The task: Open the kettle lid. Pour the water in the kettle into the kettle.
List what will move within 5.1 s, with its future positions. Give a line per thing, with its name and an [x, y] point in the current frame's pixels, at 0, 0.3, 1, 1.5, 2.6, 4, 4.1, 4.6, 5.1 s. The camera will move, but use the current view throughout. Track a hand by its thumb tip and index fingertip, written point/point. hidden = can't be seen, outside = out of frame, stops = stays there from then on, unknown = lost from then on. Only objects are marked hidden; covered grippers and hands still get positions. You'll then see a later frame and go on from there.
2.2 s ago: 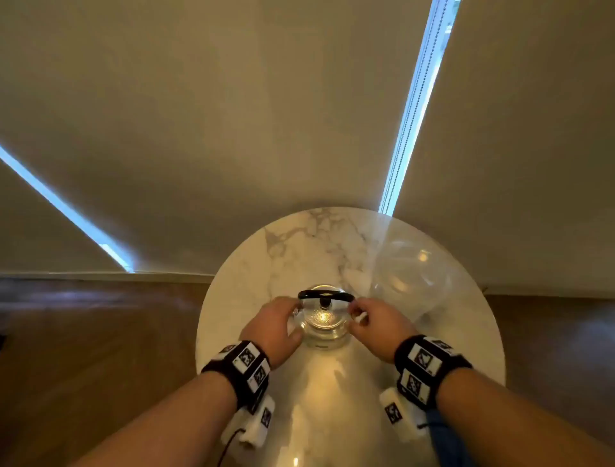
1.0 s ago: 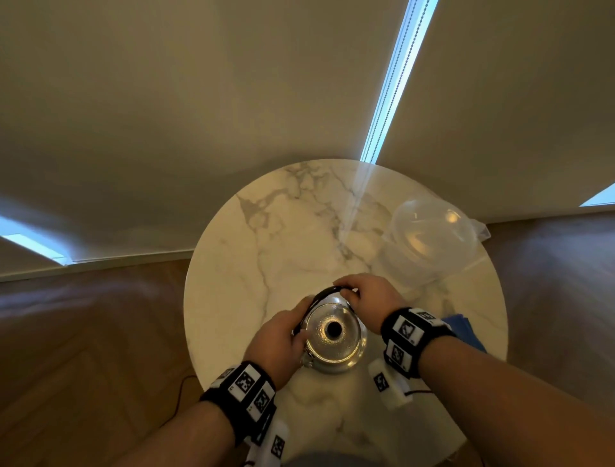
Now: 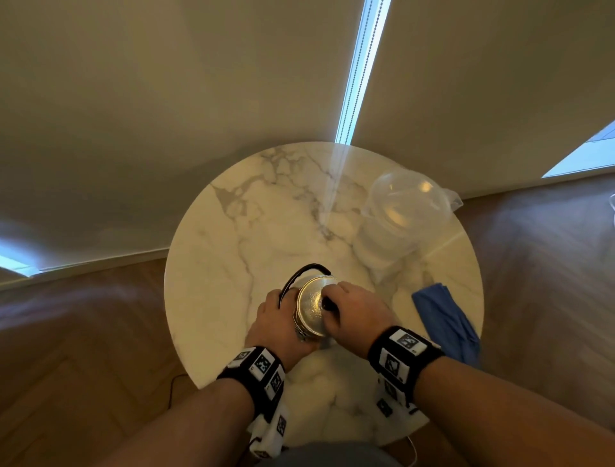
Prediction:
round metal kettle lid with black knob: [323, 305] [384, 338] [380, 350] stops
clear plastic pitcher: [401, 219] [401, 219] [401, 219] [401, 219] [427, 247] [419, 341] [417, 336] [415, 314] [426, 307]
left hand: [330, 343]/[300, 292] [324, 344]/[298, 291] [324, 348]/[297, 295] [352, 352]/[338, 320] [401, 313]/[371, 288] [368, 331]/[358, 325] [368, 330]/[359, 325] [361, 330]/[366, 334] [315, 463]/outside
right hand: [325, 308]/[324, 300] [381, 340]/[384, 333] [393, 326]/[391, 317] [427, 196]/[432, 187] [465, 240]/[469, 271] [426, 297]/[450, 334] [423, 293]/[449, 329] [419, 273]/[445, 301] [420, 261]/[443, 283]

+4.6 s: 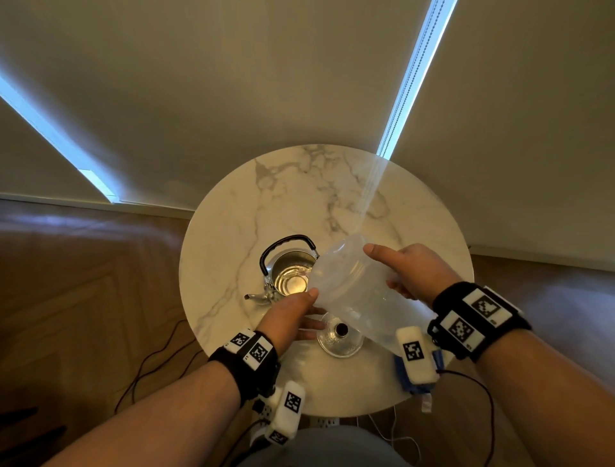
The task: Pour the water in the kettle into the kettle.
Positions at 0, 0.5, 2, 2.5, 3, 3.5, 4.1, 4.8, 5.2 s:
clear plastic pitcher: [365, 294] [370, 282] hidden hidden hidden hidden hidden hidden hidden
left hand: [314, 290]/[321, 300] [243, 392]/[235, 401] unknown
right hand: [367, 245]/[388, 282] [369, 234]/[392, 267] unknown

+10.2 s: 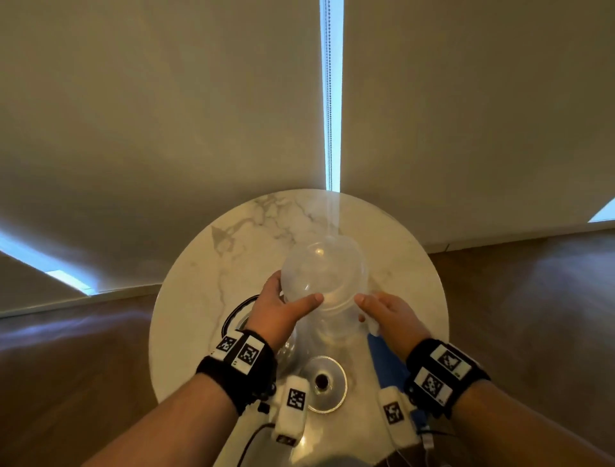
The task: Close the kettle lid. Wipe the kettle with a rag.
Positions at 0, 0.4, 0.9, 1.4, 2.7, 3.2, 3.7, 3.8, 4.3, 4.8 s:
metal kettle with black handle: [279, 347] [279, 347] [279, 347] [279, 347] [258, 340] [259, 338] [264, 350] [264, 349] [258, 343] [258, 343]
round metal kettle lid with black knob: [321, 383] [321, 383] [321, 383] [321, 386] [260, 334] [260, 335] [259, 345] stops
clear plastic pitcher: [328, 287] [331, 264] stops
blue rag: [389, 368] [389, 368] [389, 368] [389, 368] [389, 368] [389, 368] [395, 366] [393, 364] [326, 368] [287, 378]
left hand: [320, 296]/[298, 271] [324, 270]/[295, 245] [298, 304]/[293, 283] [251, 441]/[252, 430] [246, 363]/[241, 343] [239, 356]/[244, 328] [231, 359]/[238, 333] [231, 362]/[240, 338] [295, 367]/[285, 344] [262, 353]/[260, 346]
right hand: [357, 296]/[361, 319] [351, 274]/[350, 289] [354, 311]/[359, 295] [318, 389]/[313, 382] [256, 332]/[254, 329] [262, 344]/[263, 326] [402, 360]/[417, 356] [395, 361]/[408, 361] [326, 371]/[321, 350] [278, 388]/[270, 362]

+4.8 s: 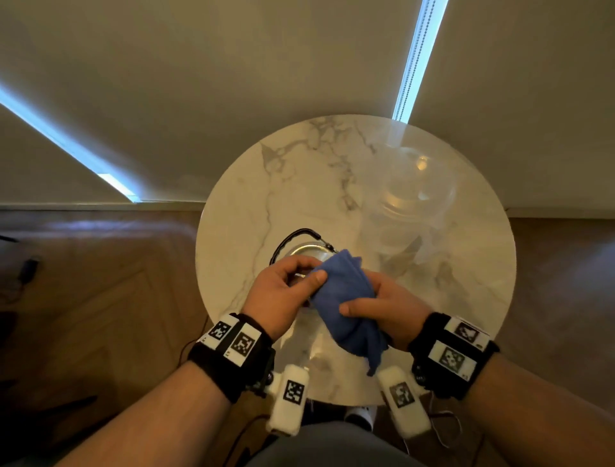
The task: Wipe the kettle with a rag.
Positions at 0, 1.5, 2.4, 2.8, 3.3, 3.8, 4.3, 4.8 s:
metal kettle with black handle: [309, 260] [309, 271] [308, 276] [306, 273] [300, 274] [298, 275] [301, 272] [306, 271]
blue rag: [348, 303] [336, 284] [299, 256] [322, 263] [288, 259] [291, 253] [297, 266] [311, 294]
left hand: [325, 274]/[323, 266] [298, 288]/[294, 261] [300, 288]/[295, 255] [296, 293]/[291, 260] [297, 283]/[282, 239] [298, 283]/[283, 239] [298, 279]/[282, 240] [296, 290]/[292, 260]
right hand: [341, 310]/[330, 285] [345, 296]/[337, 271] [311, 264]/[298, 252] [335, 272]/[320, 260] [297, 279]/[290, 269] [304, 283]/[292, 255] [308, 291]/[291, 270] [326, 322]/[305, 293]

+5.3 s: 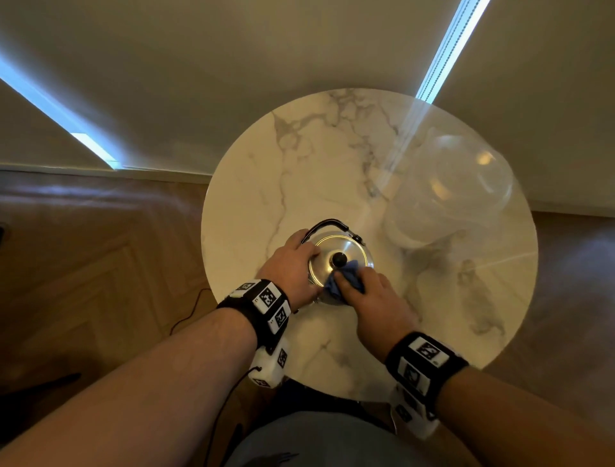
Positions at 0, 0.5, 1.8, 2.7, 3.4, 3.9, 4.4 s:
metal kettle with black handle: [337, 265] [339, 266] [340, 278] [338, 280] [338, 279] [355, 288] [354, 284]
blue rag: [346, 280] [385, 299] [346, 331] [357, 333] [358, 249] [393, 321] [419, 304]
left hand: [323, 285]/[318, 253] [323, 292]/[319, 253] [332, 308]/[311, 266] [329, 307]/[310, 266] [329, 306]/[311, 266] [348, 276]/[339, 235] [340, 274]/[349, 263]
right hand: [358, 311]/[338, 272] [399, 289]/[382, 258] [344, 333]/[338, 322] [375, 310]/[373, 302] [370, 252]/[354, 240] [394, 298]/[380, 282] [420, 299]/[413, 286]

